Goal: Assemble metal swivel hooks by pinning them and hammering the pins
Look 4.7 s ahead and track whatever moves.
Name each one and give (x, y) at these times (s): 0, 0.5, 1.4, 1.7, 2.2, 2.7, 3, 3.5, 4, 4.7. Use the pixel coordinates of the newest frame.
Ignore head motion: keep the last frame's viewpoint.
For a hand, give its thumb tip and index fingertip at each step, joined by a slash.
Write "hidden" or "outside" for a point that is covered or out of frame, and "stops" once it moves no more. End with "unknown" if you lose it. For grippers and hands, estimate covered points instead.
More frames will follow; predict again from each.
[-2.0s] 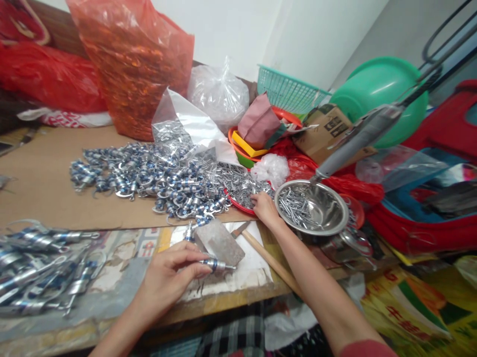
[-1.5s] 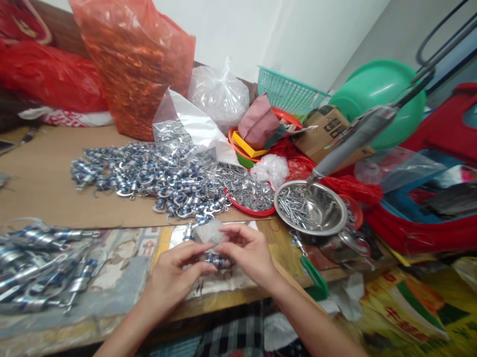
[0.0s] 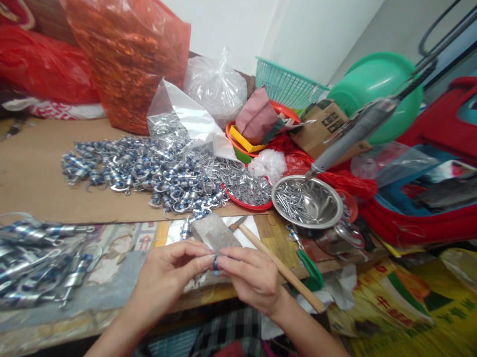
wooden-handled hammer: (273, 259) (273, 259) (273, 259) (273, 259) (273, 259) (273, 259) (273, 259) (273, 259) (273, 259) (263, 252)
left hand: (214, 258)/(215, 262) (213, 264)/(210, 241) (204, 255)/(204, 224) (209, 256)/(194, 220) stops
right hand: (228, 269)/(213, 264) (215, 266)/(211, 255) (223, 270)/(206, 263) (222, 247)/(218, 245) (244, 197)/(239, 194) (244, 194)/(242, 195) (245, 199)/(238, 200) (217, 250)/(215, 257) (215, 236)/(213, 234) (262, 265)/(251, 238)

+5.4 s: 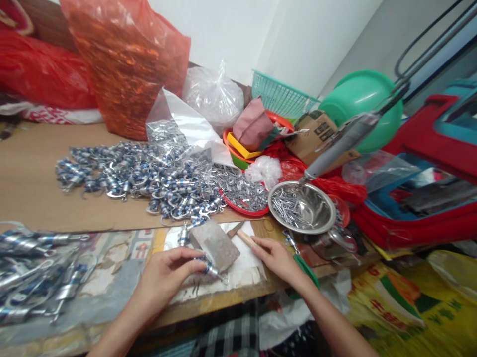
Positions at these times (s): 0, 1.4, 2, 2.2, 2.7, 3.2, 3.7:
silver and blue swivel hook: (209, 267) (211, 262) (210, 259) (207, 258) (207, 261) (208, 261) (201, 254)
left hand: (204, 259)/(205, 256) (206, 261)/(208, 261) (213, 267)/(207, 242) (210, 259)/(200, 233) (209, 260)/(198, 226) (208, 258)/(192, 224) (206, 257)/(192, 225)
right hand: (255, 244)/(250, 236) (223, 271)/(215, 263) (218, 271)/(212, 263) (242, 211)/(235, 210) (245, 193)/(241, 193) (216, 245)/(207, 250) (211, 271)/(200, 267)

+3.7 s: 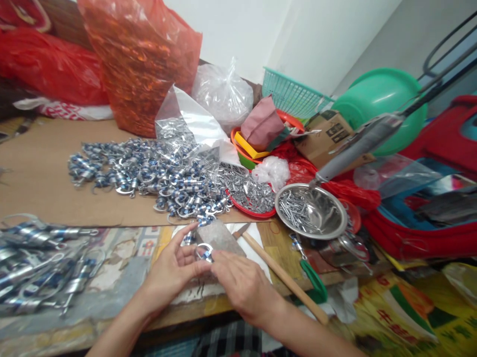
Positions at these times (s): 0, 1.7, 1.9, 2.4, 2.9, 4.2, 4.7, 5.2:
wooden-handled hammer: (276, 267) (267, 254) (289, 274) stops
silver and blue swivel hook: (207, 256) (42, 240) (42, 240) hidden hidden hidden hidden hidden
silver and blue swivel hook: hidden hidden hidden (179, 212) (209, 255) (216, 268) (216, 277) (211, 268)
left hand: (213, 259)/(198, 225) (123, 218)/(122, 206) (173, 195)/(184, 193) (191, 211)/(183, 194) (213, 261)/(212, 248) (212, 266)/(217, 262) (212, 272)/(217, 275) (214, 270)/(199, 239)
right hand: (218, 274)/(206, 269) (258, 223)/(252, 215) (241, 198)/(242, 192) (251, 199)/(249, 199) (222, 248)/(214, 249) (225, 280)/(219, 267) (231, 281)/(214, 279) (217, 283)/(211, 275)

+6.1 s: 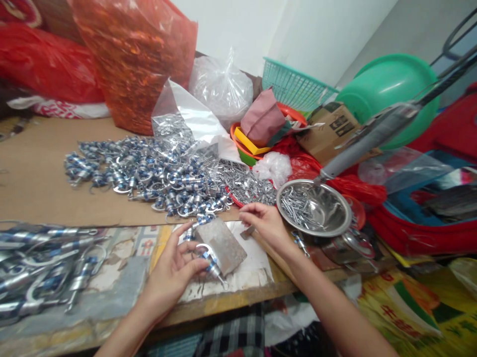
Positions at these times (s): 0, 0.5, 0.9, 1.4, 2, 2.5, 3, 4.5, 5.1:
wooden-handled hammer: (282, 265) (282, 265) (282, 265) (286, 271) (274, 297) (275, 261) (279, 258) stops
silver and blue swivel hook: (211, 265) (205, 260) (206, 260) (210, 266) (211, 266) (211, 266) (218, 266) (222, 274) (214, 269)
left hand: (210, 256)/(192, 224) (209, 258)/(193, 226) (210, 257)/(194, 226) (209, 257)/(193, 225) (210, 257)/(193, 224) (210, 257)/(208, 242) (212, 263)/(214, 265) (215, 279)/(220, 285) (213, 264)/(208, 238)
right hand: (242, 213)/(238, 212) (217, 262)/(205, 257) (220, 277)/(207, 257) (271, 256)/(270, 250) (266, 283)/(241, 261) (258, 248)/(253, 229) (253, 201)/(250, 199) (240, 289)/(223, 291) (233, 243)/(228, 240)

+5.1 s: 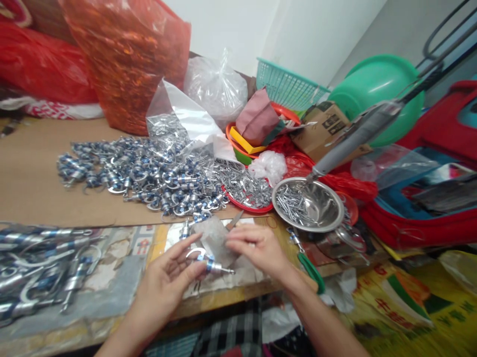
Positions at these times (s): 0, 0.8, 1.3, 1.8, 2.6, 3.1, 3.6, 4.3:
wooden-handled hammer: (271, 248) (271, 248) (271, 248) (268, 251) (270, 273) (260, 241) (263, 245) (263, 245)
left hand: (208, 260)/(203, 236) (206, 256)/(201, 225) (207, 255)/(202, 227) (206, 256)/(201, 227) (207, 256)/(198, 224) (205, 258)/(206, 260) (206, 260)/(213, 258) (210, 268)/(221, 266)
right hand: (228, 239)/(223, 237) (232, 234)/(224, 235) (220, 263)/(205, 263) (259, 245)/(257, 236) (268, 275)/(248, 254) (248, 222)/(242, 221) (250, 194)/(247, 194) (225, 265)/(214, 270)

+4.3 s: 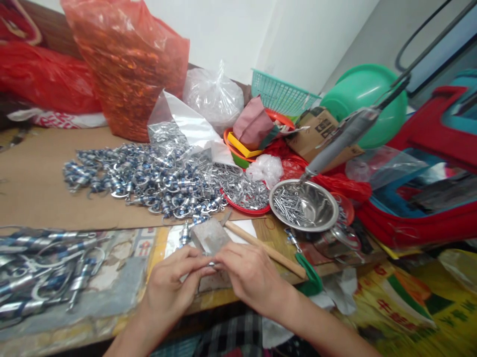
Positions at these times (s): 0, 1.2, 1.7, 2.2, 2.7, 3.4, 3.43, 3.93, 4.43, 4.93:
wooden-handled hammer: (262, 247) (262, 247) (262, 247) (262, 247) (262, 247) (274, 241) (275, 243) (261, 265) (260, 248) (258, 248)
silver and blue swivel hook: (213, 264) (206, 265) (207, 260) (206, 259) (203, 254) (207, 260) (208, 260) (207, 262) hidden hidden
silver and blue swivel hook: (185, 236) (185, 236) (185, 236) (185, 236) (185, 236) (185, 236) (185, 236) (185, 236) (185, 236) (170, 239)
left hand: (209, 266)/(220, 264) (211, 261)/(202, 233) (208, 264)/(200, 229) (208, 262)/(201, 227) stops
right hand: (224, 263)/(214, 268) (250, 199)/(245, 194) (245, 201)/(240, 201) (214, 245)/(204, 250) (212, 278)/(199, 267) (268, 249)/(262, 226) (269, 253)/(261, 231) (255, 261)/(243, 242) (250, 218)/(246, 212) (236, 196)/(236, 196)

